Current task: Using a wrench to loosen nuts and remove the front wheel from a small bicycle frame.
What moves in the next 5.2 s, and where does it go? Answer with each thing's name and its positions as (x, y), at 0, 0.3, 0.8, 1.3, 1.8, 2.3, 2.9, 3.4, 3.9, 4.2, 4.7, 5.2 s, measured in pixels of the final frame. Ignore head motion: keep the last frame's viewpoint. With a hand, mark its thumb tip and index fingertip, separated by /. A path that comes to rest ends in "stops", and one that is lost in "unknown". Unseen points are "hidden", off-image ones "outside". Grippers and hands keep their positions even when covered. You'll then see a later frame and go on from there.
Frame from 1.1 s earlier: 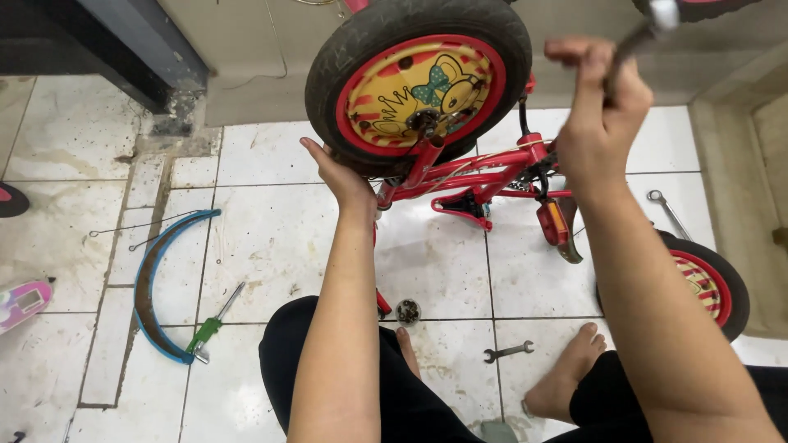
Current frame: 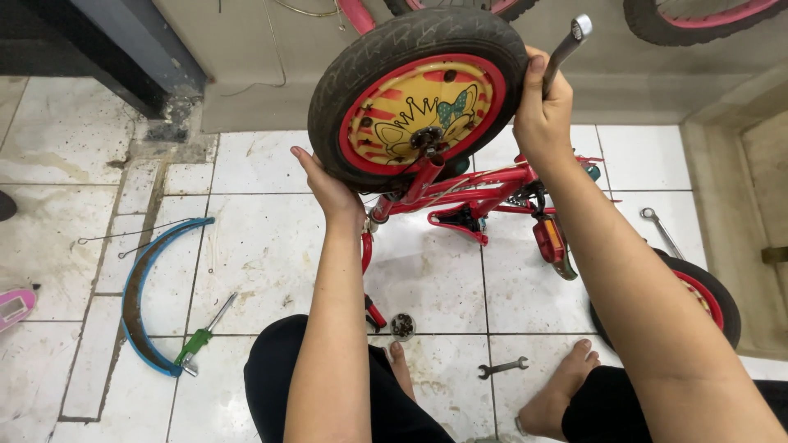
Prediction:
silver double-ended ring wrench: (553, 69) (599, 77) (514, 176) (485, 174) (484, 182) (435, 210) (471, 188) (407, 226) (541, 289) (492, 222) (474, 194) (425, 206)
bicycle front wheel with yellow cartoon disc: (419, 105) (421, 109) (414, 109) (415, 111) (421, 121) (415, 120) (413, 118) (416, 118) stops
left hand: (292, 153)/(342, 136) (288, 144)/(331, 141) (355, 95)/(344, 112) (363, 95)/(350, 106) (375, 121)/(360, 99) (380, 110)/(356, 106) (383, 109)/(360, 103) (381, 110)/(358, 98) (377, 111)/(355, 101) (381, 106)/(355, 107) (389, 115)/(363, 97) (391, 119)/(367, 97)
right hand: (533, 63)/(507, 49) (579, 64)/(557, 57) (513, 179)/(501, 181) (487, 172)/(487, 170) (483, 182)/(491, 183) (440, 206)/(421, 222) (473, 187)/(476, 188) (418, 213)/(395, 224) (590, 291)/(534, 295) (496, 229)/(492, 217) (469, 186)/(470, 184) (430, 200)/(411, 214)

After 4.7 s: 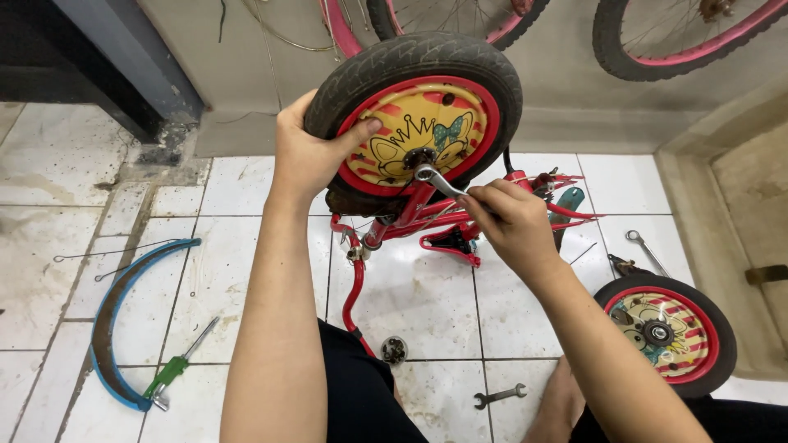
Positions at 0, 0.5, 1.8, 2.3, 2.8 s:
silver double-ended ring wrench: (470, 203) (421, 217) (405, 234) (507, 277) (473, 227)
left hand: (387, 121)/(362, 103) (389, 125)/(366, 103) (375, 121)/(353, 105) (342, 101)/(336, 99) (380, 126)/(356, 106)
right hand: (465, 195)/(466, 193) (426, 210)/(407, 225) (419, 220)/(396, 229) (552, 267)/(516, 290) (470, 223)/(460, 218)

